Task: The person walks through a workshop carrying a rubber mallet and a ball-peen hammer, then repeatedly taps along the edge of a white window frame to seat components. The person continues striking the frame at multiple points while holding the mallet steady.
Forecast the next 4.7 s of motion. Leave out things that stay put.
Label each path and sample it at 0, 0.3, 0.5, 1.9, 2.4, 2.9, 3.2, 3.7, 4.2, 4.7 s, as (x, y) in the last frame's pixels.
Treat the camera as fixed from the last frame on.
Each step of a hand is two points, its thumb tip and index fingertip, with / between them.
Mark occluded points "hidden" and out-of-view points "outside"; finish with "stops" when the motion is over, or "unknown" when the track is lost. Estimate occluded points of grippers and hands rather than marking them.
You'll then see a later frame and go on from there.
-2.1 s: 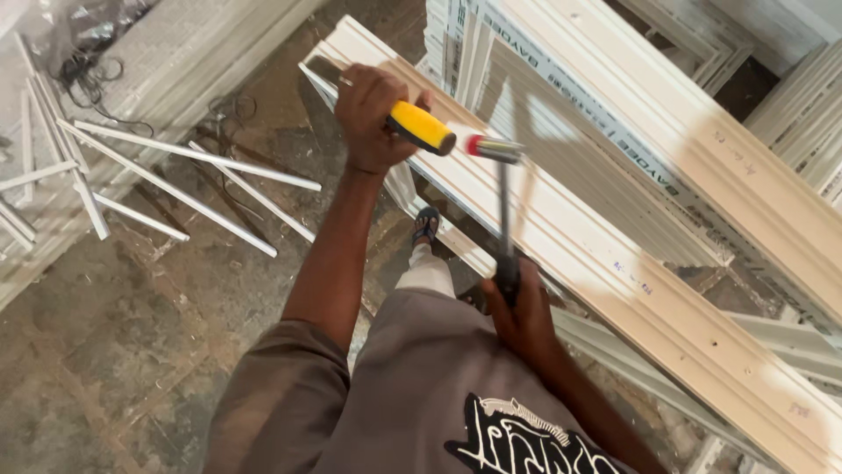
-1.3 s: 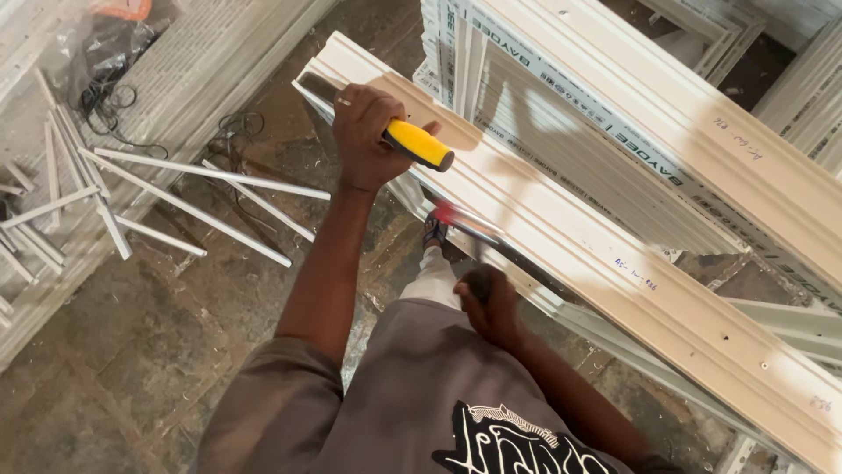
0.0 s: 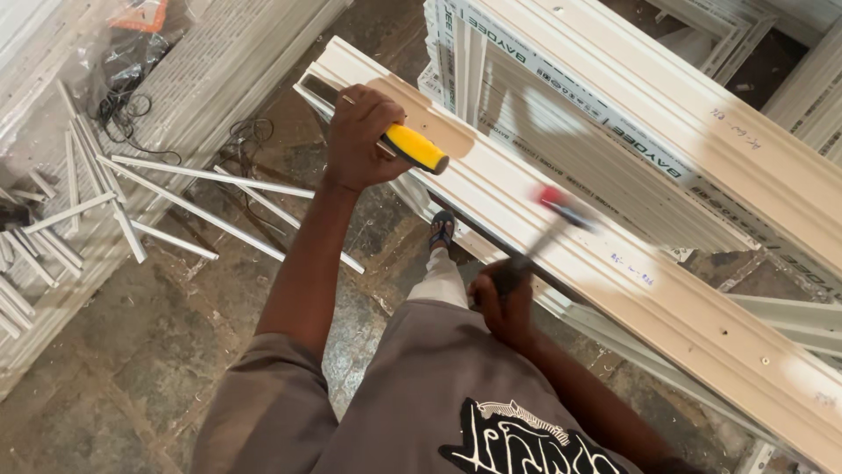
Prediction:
red-tipped metal mallet with black grip: (539, 245) (555, 255) (480, 220) (521, 208) (531, 201) (496, 189) (673, 312) (646, 296) (674, 329) (669, 311)
left hand: (418, 151)/(399, 121) (430, 132)/(395, 120) (428, 119)/(392, 117) (456, 91)/(413, 85) (455, 89)/(413, 86) (457, 95)/(407, 90) (451, 99)/(401, 93) (447, 98)/(396, 94) (445, 92)/(396, 92) (443, 89)/(397, 93)
right hand: (484, 274)/(488, 268) (487, 277)/(496, 267) (471, 279)/(485, 270) (489, 272)/(504, 255) (490, 255)/(501, 252) (489, 263)/(505, 259) (542, 290)/(561, 270) (518, 272)/(534, 256) (535, 284)/(557, 274) (517, 274)/(534, 256)

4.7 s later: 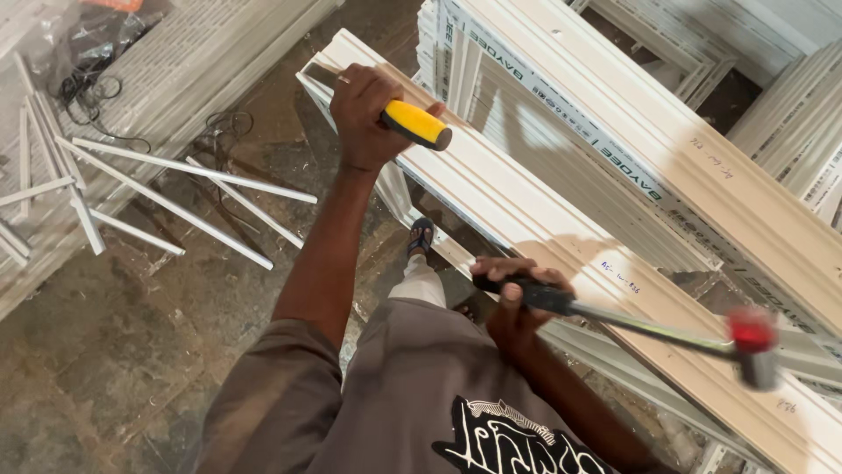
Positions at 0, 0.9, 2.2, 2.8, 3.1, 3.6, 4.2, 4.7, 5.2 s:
red-tipped metal mallet with black grip: (638, 325) (544, 247) (636, 157) (485, 208) (622, 327) (492, 218) (549, 201) (541, 202) (529, 209)
left hand: (439, 103)/(395, 103) (415, 96)/(377, 97) (434, 119)/(391, 112) (434, 106)/(389, 108) (434, 104)/(391, 106) (424, 94)/(382, 98) (439, 121)/(404, 118) (435, 109)/(393, 110) (434, 102)/(392, 106)
right hand: (500, 285)/(516, 269) (476, 286)/(491, 275) (542, 229)/(554, 217) (479, 284)/(487, 276) (504, 299)/(509, 281) (469, 273)/(470, 273) (504, 265)/(518, 244) (500, 259)/(519, 237) (493, 268)/(506, 251)

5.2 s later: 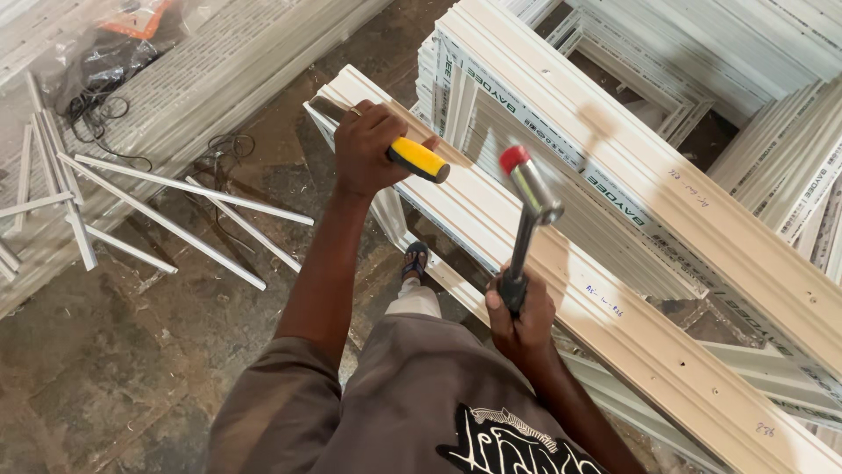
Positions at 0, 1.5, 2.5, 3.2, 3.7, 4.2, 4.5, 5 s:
red-tipped metal mallet with black grip: (524, 240) (570, 197) (549, 185) (557, 184) (552, 193) (577, 234) (430, 178) (524, 160)
left hand: (435, 139)/(397, 141) (423, 136)/(388, 136) (421, 130)/(390, 135) (280, 33)/(257, 40) (311, 41)/(281, 60) (385, 70)/(350, 86) (333, 73)/(317, 85) (253, 68)/(243, 61)
right hand: (490, 295)/(502, 279) (531, 268)/(534, 258) (513, 270)/(529, 257) (519, 277)/(534, 262) (519, 280)/(533, 265) (506, 284)/(525, 252) (467, 257)/(481, 223) (509, 236)/(506, 224)

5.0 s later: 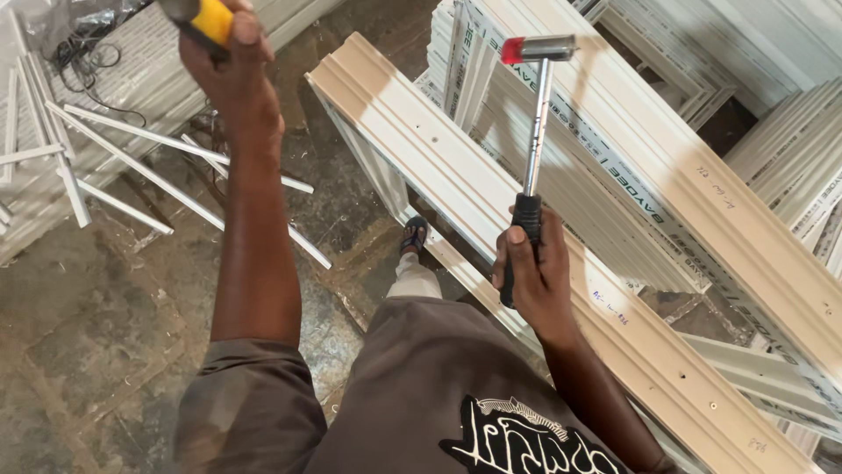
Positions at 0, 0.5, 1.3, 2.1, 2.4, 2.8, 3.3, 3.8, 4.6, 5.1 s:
red-tipped metal mallet with black grip: (535, 147) (516, 155) (474, 157) (436, 135) (506, 154) (443, 180) (494, 143) (485, 142) (434, 147) (430, 148)
left hand: (246, 26)/(236, 16) (302, 30)/(281, 26) (353, 64)/(328, 35) (359, 66)/(323, 21) (356, 72)/(323, 49) (265, 34)/(251, 32) (305, 38)/(274, 15) (304, 44)/(279, 20) (339, 56)/(321, 20) (330, 50)/(301, 21)
right hand: (513, 228)/(510, 215) (502, 234)/(501, 222) (481, 243)/(497, 211) (464, 233)/(491, 184) (472, 240)/(507, 191) (462, 255)/(496, 211) (484, 223)/(503, 187) (477, 224)/(494, 189) (467, 249)/(514, 182) (453, 234)/(497, 170)

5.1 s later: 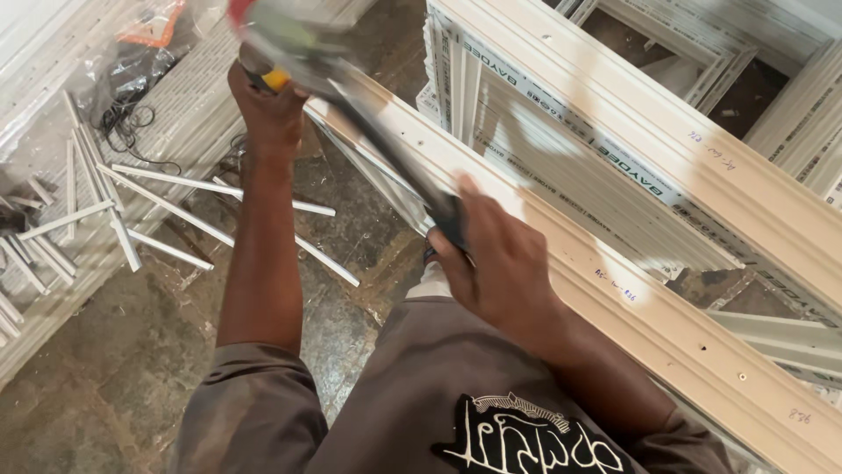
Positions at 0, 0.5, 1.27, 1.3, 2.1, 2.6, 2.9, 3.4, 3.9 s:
red-tipped metal mallet with black grip: (388, 147) (373, 128) (374, 132) (380, 120) (459, 135) (491, 158) (560, 179) (653, 183) (643, 196)
white uPVC window frame: (587, 276) (587, 276) (587, 276) (587, 276) (587, 276) (552, 259) (542, 255) (558, 287) (538, 287)
left hand: (309, 75)/(282, 54) (313, 77)/(288, 59) (329, 78)/(297, 68) (326, 76)/(295, 67) (259, 114)/(250, 120) (299, 119)/(300, 113) (317, 151)/(315, 133) (319, 157)/(318, 141) (331, 144)/(340, 130)
right hand: (428, 228)/(451, 158) (440, 231)/(448, 166) (443, 235)/(449, 170) (445, 234)/(456, 169) (467, 216)/(485, 168) (494, 238)/(509, 190) (538, 250)/(568, 202) (583, 254)/(632, 237) (571, 260)/(623, 242)

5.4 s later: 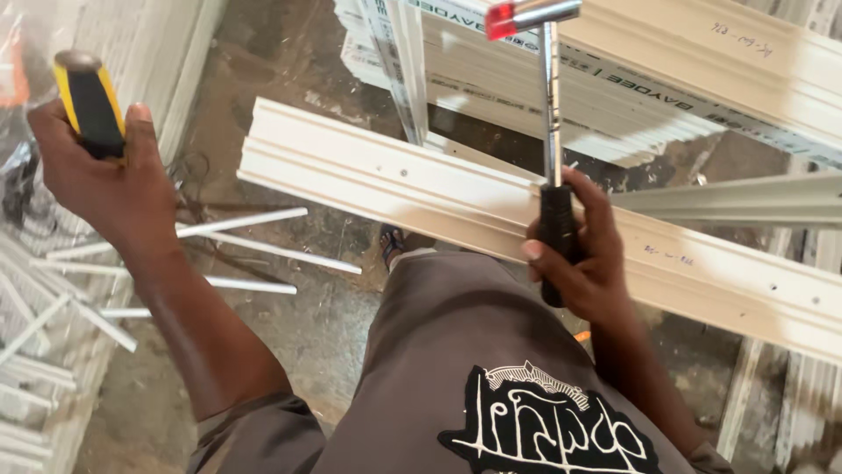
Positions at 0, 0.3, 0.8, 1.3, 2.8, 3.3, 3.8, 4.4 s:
red-tipped metal mallet with black grip: (553, 132) (498, 138) (493, 128) (512, 134) (547, 215) (625, 226) (568, 209) (572, 238)
left hand: (150, 128)/(100, 116) (257, 223)/(259, 201) (269, 220)/(269, 192) (381, 192)/(385, 157) (398, 149)/(383, 122) (406, 154)/(398, 124) (405, 142)/(396, 116) (393, 131)/(380, 108)
right hand: (531, 246)/(568, 170) (505, 245)/(527, 175) (505, 230)/(526, 162) (514, 236)/(536, 165) (545, 283)/(575, 246) (583, 277)/(629, 252) (566, 277)/(599, 251) (536, 283)/(547, 253)

